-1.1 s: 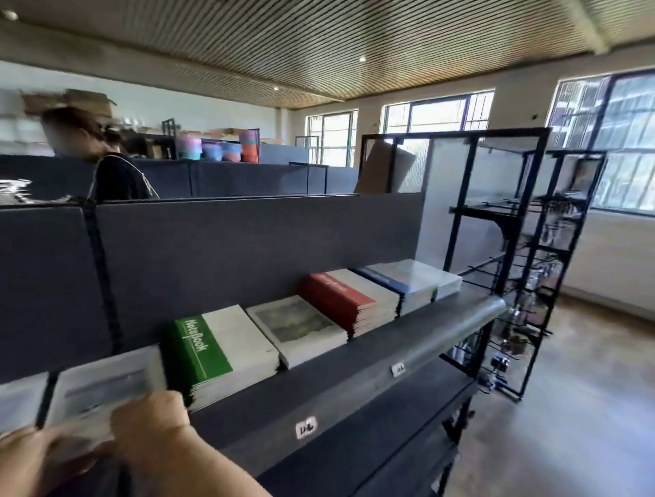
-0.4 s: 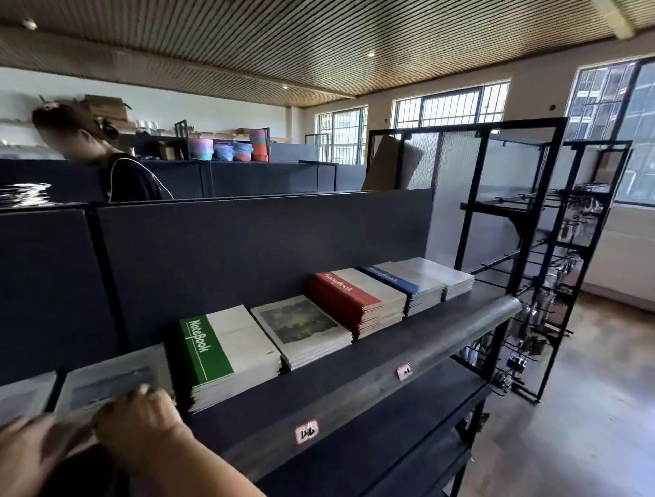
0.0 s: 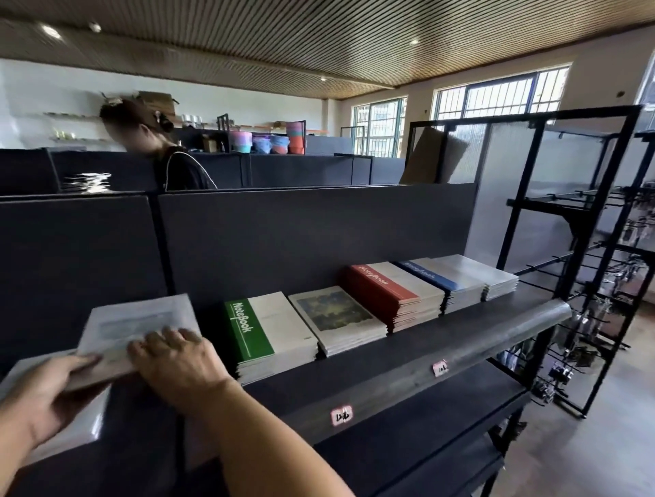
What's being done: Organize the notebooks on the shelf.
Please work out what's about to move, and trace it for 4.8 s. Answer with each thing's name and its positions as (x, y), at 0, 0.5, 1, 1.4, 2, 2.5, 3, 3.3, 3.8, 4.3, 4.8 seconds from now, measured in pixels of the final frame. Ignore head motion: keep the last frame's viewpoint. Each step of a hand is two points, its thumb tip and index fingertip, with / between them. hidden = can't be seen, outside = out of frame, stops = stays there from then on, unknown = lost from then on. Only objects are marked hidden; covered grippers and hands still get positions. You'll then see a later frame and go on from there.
translucent-covered notebook stack with gray-blue picture: hidden (237, 303) (396, 290) (430, 268) (435, 261) (439, 263) (424, 265) (392, 270) (266, 318) (149, 355) (178, 360)

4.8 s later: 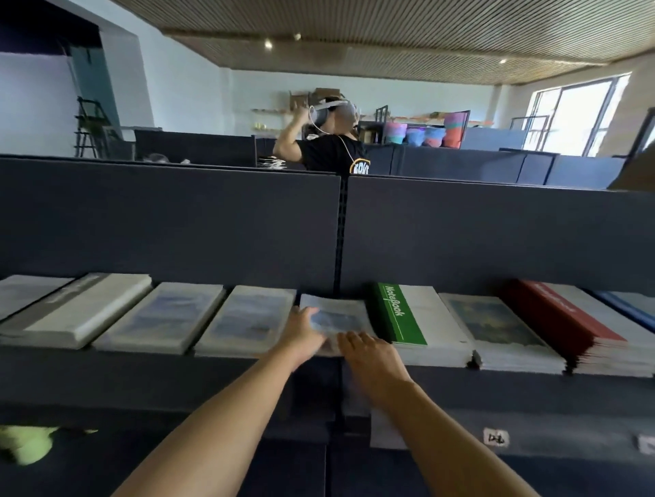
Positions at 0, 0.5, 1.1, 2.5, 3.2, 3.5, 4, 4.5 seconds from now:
notebook stack with pastel cloud cover: (23, 293) (23, 293) (23, 293) (23, 293) (23, 293) (23, 293) outside (23, 306)
left hand: (322, 332)/(315, 304) (330, 356)/(334, 338) (206, 330)/(202, 318) (224, 344)/(228, 328) (61, 337)/(63, 299) (30, 338)/(48, 302) (4, 349)/(16, 290) outside
right hand: (353, 354)/(339, 325) (341, 357)/(339, 347) (259, 328)/(259, 323) (252, 349)/(261, 320) (90, 343)/(114, 309) (58, 350)/(94, 314) (77, 340)/(97, 311) (75, 341)/(95, 312)

